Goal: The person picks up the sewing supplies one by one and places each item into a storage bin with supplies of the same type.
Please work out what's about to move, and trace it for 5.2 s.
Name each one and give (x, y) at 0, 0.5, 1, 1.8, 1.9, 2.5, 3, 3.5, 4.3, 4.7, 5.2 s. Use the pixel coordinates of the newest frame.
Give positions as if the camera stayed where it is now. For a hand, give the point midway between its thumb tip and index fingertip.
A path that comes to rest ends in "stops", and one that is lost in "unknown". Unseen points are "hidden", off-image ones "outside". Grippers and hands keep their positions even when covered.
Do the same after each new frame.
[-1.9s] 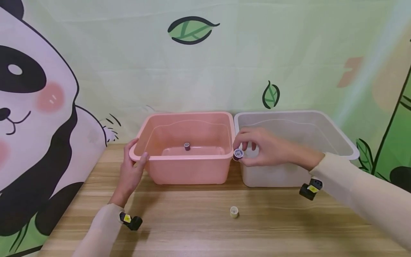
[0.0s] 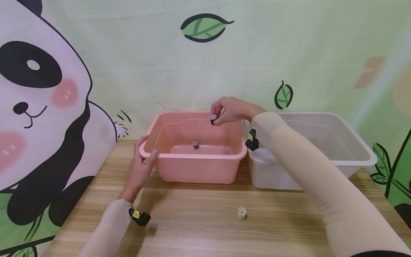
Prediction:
black thread spool: (213, 119) (215, 152) stops
right hand: (210, 123) (204, 119) (203, 120) (202, 129) (203, 131) (212, 148) (218, 161) (223, 179) (230, 197) (232, 202) (235, 208)

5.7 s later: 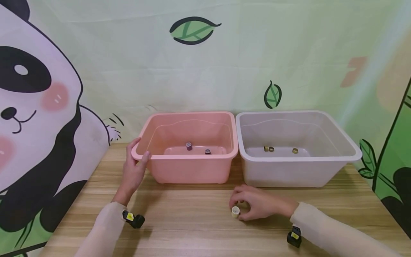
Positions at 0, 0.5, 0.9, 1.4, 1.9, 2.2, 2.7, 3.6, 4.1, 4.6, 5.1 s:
pale yellow thread spool: (236, 212) (236, 212) (236, 212) (235, 212) (234, 209) (234, 206) (233, 203) (228, 187) (225, 168) (224, 158) (217, 142)
right hand: (230, 208) (231, 208) (230, 208) (230, 207) (228, 204) (229, 201) (228, 196) (223, 184) (221, 166) (222, 156) (214, 142)

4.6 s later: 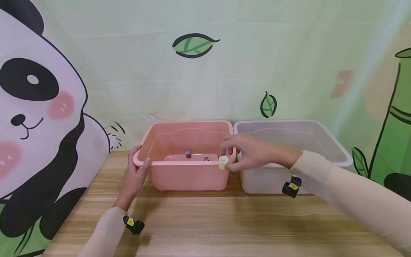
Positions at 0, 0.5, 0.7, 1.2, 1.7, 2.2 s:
pale yellow thread spool: (223, 162) (216, 147) (215, 142) (212, 132) (205, 129) (204, 131)
right hand: (221, 161) (213, 148) (212, 143) (209, 135) (203, 132) (199, 132)

